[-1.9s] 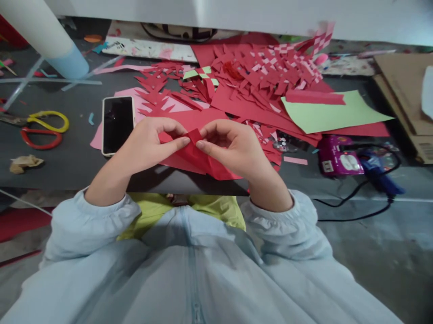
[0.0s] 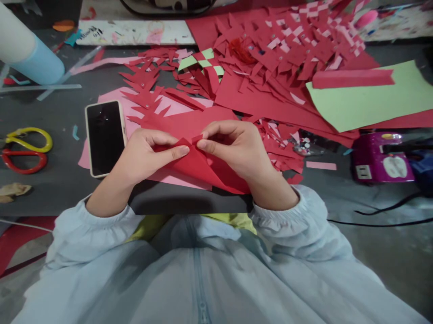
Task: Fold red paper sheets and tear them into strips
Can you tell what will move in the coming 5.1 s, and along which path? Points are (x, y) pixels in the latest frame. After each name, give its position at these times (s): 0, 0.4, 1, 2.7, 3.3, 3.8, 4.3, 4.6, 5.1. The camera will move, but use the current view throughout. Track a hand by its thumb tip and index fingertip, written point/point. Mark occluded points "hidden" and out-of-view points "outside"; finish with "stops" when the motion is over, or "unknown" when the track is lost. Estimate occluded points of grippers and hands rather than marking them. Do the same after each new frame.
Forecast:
red paper sheet: (198, 158) (197, 158) (198, 157) (196, 152) (195, 152) (193, 150) stops
torn red paper strip: (196, 140) (194, 140) (195, 137) (197, 129) (200, 135) (205, 133) (196, 130) (202, 130) (203, 130)
left hand: (191, 150)/(185, 155) (193, 156)/(166, 165) (189, 153)/(179, 157) (185, 151)/(173, 154) (183, 148)/(170, 152) (183, 146)/(167, 152) (179, 145)/(165, 150) (178, 143)/(164, 148) (176, 142)/(162, 147)
right hand: (192, 146)/(200, 144) (190, 151)/(198, 150) (194, 152)/(200, 150) (200, 151)/(205, 149) (203, 151)/(208, 149) (204, 151)/(211, 148) (208, 158)/(215, 151) (208, 154)/(215, 149) (211, 160)/(216, 152)

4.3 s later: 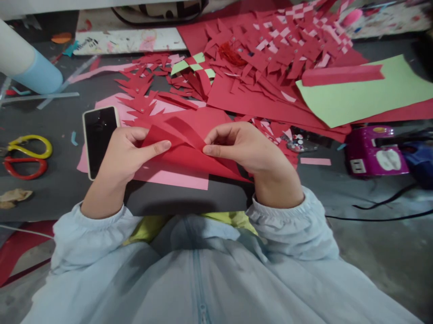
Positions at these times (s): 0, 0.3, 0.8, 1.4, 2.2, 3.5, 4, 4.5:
red paper sheet: (187, 151) (187, 150) (186, 148) (187, 144) (183, 142) (181, 139) stops
torn red paper strip: (187, 131) (192, 132) (194, 132) (221, 141) (224, 138) (196, 168) (228, 164) (235, 150)
left hand: (172, 146)/(159, 152) (171, 145)/(159, 150) (169, 144)/(157, 150) (166, 145)/(154, 148) (160, 139)/(151, 133) (157, 132)/(149, 128) (151, 131)/(144, 124) (151, 130)/(142, 128)
right hand: (199, 158)/(207, 152) (199, 155)/(207, 149) (202, 160)/(208, 152) (204, 158)/(210, 151) (206, 152)/(211, 146) (208, 145)/(214, 143) stops

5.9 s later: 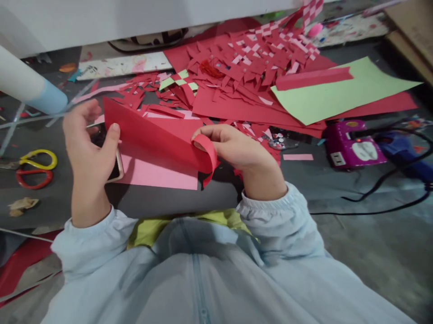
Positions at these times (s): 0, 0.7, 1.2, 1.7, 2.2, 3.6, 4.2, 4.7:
red paper sheet: (159, 142) (151, 138) (145, 134) (167, 125) (167, 126) (165, 126) (162, 125) (154, 125)
torn red paper strip: (210, 150) (208, 148) (189, 163) (172, 170) (177, 118) (167, 127) stops
left hand: (123, 129)/(99, 104) (164, 167)/(164, 175) (181, 163)/(175, 160) (169, 162)/(169, 158) (174, 163)/(172, 159) (169, 160)/(168, 156) (168, 159)/(166, 156) (166, 158)/(164, 155)
right hand: (193, 152)/(193, 148) (187, 139)/(190, 147) (171, 161)/(177, 158) (169, 163)/(173, 159) (172, 141)/(183, 157) (169, 164)/(180, 166) (170, 159)/(180, 163) (172, 166)/(181, 165)

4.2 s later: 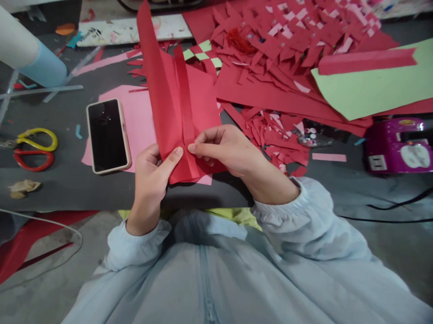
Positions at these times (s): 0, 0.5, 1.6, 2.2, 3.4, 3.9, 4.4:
red paper sheet: (179, 106) (169, 106) (163, 98) (152, 95) (141, 122) (197, 177) (193, 189)
torn red paper strip: (185, 106) (184, 107) (186, 105) (186, 89) hidden hidden hidden
left hand: (183, 148)/(180, 145) (181, 147)/(178, 144) (189, 157)/(176, 143) (184, 153)/(170, 141) (166, 182)/(143, 156) (144, 203)/(113, 168) (136, 209)/(149, 201)
right hand: (185, 149)/(195, 154) (187, 156)/(196, 157) (191, 154)/(198, 156) (192, 144)/(202, 146) (197, 130)/(196, 132) (241, 167)/(259, 171) (232, 164)/(259, 165)

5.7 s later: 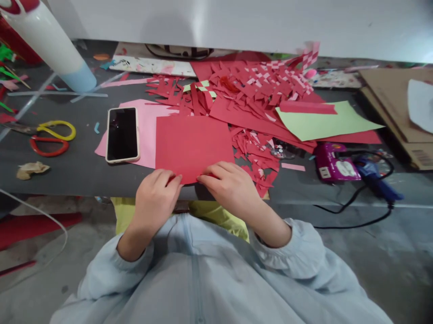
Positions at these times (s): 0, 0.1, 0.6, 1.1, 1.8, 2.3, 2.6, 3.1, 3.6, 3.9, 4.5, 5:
left hand: (180, 184)/(180, 178) (178, 186)/(178, 183) (176, 182)/(174, 184) (173, 191)/(181, 176) (186, 194)/(182, 174) (184, 195)/(183, 176) (184, 194)/(182, 176) (184, 196)/(183, 176) (183, 196)/(181, 177) (183, 195)/(180, 176) (184, 192)/(177, 174) (185, 192)/(178, 172)
right hand: (204, 180)/(200, 181) (205, 181)/(201, 182) (196, 179)/(198, 181) (195, 168)/(200, 173) (195, 167)/(200, 174) (195, 168)/(201, 175) (196, 168)/(201, 175) (188, 166)/(196, 172) (180, 164)/(185, 169) (179, 163)/(185, 168) (181, 162)/(186, 167) (216, 165)/(223, 169)

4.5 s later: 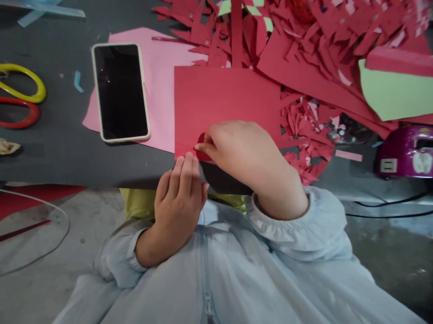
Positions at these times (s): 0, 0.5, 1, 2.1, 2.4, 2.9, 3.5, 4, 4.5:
left hand: (208, 184)/(199, 159) (209, 183)/(201, 156) (208, 181)/(204, 152) (223, 184)/(228, 153) (225, 185)/(233, 152) (216, 189)/(207, 158) (188, 188)/(188, 162) (194, 186)/(197, 158) (190, 189)/(188, 165)
right hand: (204, 142)/(208, 148) (252, 148)/(257, 153) (258, 144)/(263, 152) (256, 143)/(262, 151) (258, 144)/(263, 150) (216, 147)/(216, 151) (211, 157)/(197, 155) (210, 166)/(197, 168) (210, 164)/(196, 162)

